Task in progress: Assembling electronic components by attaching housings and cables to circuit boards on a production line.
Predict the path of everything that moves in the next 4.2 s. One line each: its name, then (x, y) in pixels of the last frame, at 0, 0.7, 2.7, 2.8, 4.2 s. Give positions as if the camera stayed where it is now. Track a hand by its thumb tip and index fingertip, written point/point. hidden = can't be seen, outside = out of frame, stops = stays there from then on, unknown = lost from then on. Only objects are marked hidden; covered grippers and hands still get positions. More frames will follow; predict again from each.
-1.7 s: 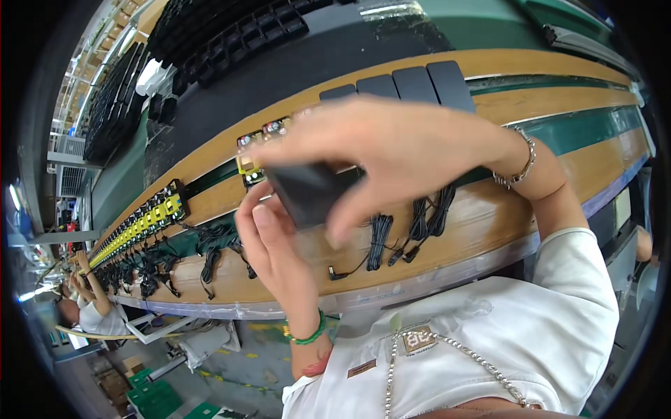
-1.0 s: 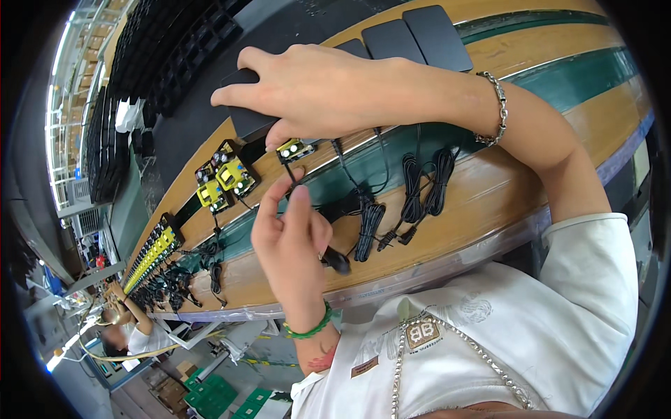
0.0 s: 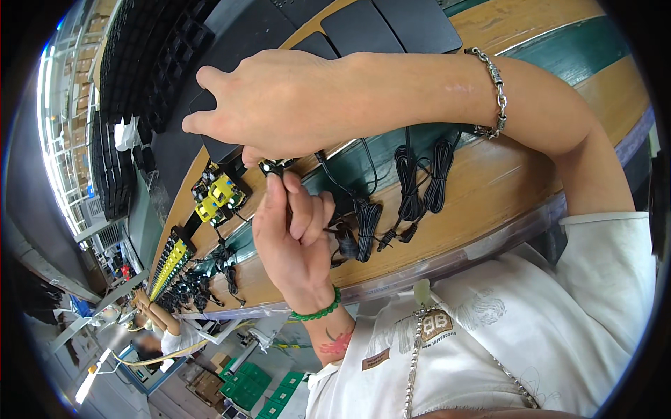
black adapter cover: (215, 126) (205, 135) (250, 126) (250, 125) (252, 158)
left hand: (257, 180)/(288, 183) (261, 184)/(294, 196) (244, 217)/(285, 223) (244, 217)/(285, 223) (155, 194)/(161, 184)
right hand: (261, 138)/(221, 118) (254, 146)/(214, 123) (244, 191)/(184, 147) (244, 191)/(183, 146) (257, 173)/(234, 139)

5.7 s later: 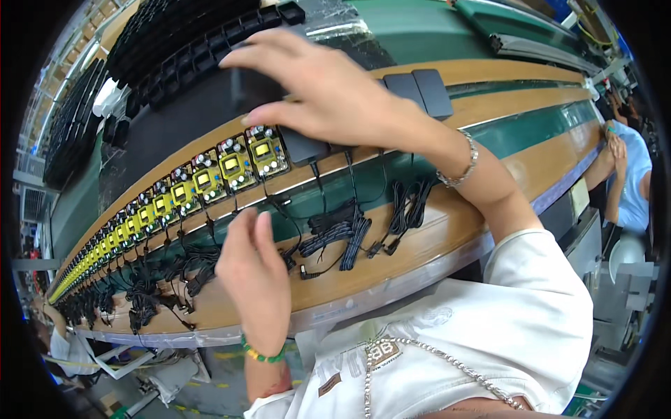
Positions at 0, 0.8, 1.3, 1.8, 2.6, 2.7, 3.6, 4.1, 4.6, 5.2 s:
black adapter cover: (255, 92) (244, 93) (253, 105) (248, 107) (251, 103) (251, 103) (245, 102) (284, 144) (289, 141) (290, 150)
circuit board in base with cable: (266, 152) (270, 168) (272, 165) (270, 173) (268, 177) (267, 179) (264, 170) hidden hidden hidden
left hand: (260, 221)/(256, 213) (273, 204)/(281, 187) (273, 198)/(282, 182) (268, 184)/(291, 184) (277, 173)/(297, 187) (277, 176)/(297, 191) (278, 175)/(297, 196) (290, 182)/(313, 189) (299, 179)/(324, 185) (166, 179)/(168, 180)
right hand: (251, 122)/(230, 65) (266, 127)/(237, 107) (272, 134)/(243, 111) (279, 140)/(248, 118) (287, 142)/(264, 125) (288, 142)/(265, 126) (262, 146)/(249, 124) (295, 173)/(258, 124) (305, 158)/(283, 110) (312, 152)/(310, 121)

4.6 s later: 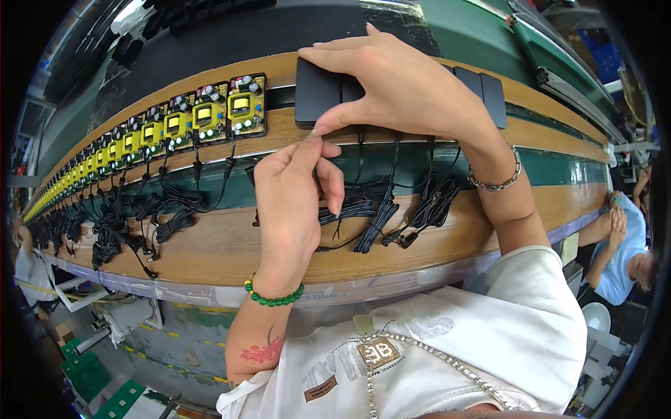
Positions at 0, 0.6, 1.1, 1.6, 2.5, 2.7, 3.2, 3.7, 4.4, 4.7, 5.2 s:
black adapter cover: hidden hidden hidden hidden (290, 3) outside outside (230, 45) (274, 36) (256, 42) (249, 59)
black adapter cover: hidden hidden (120, 43) (182, 33) (181, 50) stops
black adapter cover: hidden hidden hidden (276, 14) (228, 19) stops
circuit board in base with cable: (246, 106) (246, 106) (246, 106) (246, 106) (246, 106) (246, 106) (246, 106) (246, 106) (258, 105) (258, 114) (274, 118)
left hand: (314, 138)/(339, 153) (162, 100)/(164, 103) (135, 50)/(131, 50) (157, 26)/(165, 24) (153, 60)/(151, 66) (168, 19)/(174, 32) (208, 25)/outside (246, 185)/(234, 146) (237, 165)/(245, 141) (241, 163)/(247, 140) (251, 158)/(267, 163)
right hand: (328, 117)/(318, 59) (338, 113)/(347, 78) (260, 17)/outside (309, 22)/outside (300, 17)/outside (278, 7)/outside (228, 37)/outside (236, 79)/(231, 26) (270, 68)/(272, 19) (252, 81)/(243, 26) (262, 98)/(241, 47)

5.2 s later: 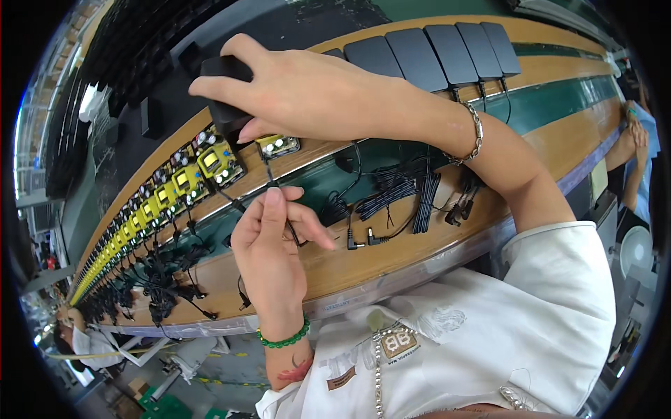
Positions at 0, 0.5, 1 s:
left hand: (269, 187)/(286, 184) (260, 162)/(293, 166) (265, 161)/(293, 174)
right hand: (257, 123)/(214, 85) (259, 126)/(226, 94) (272, 123)/(235, 98)

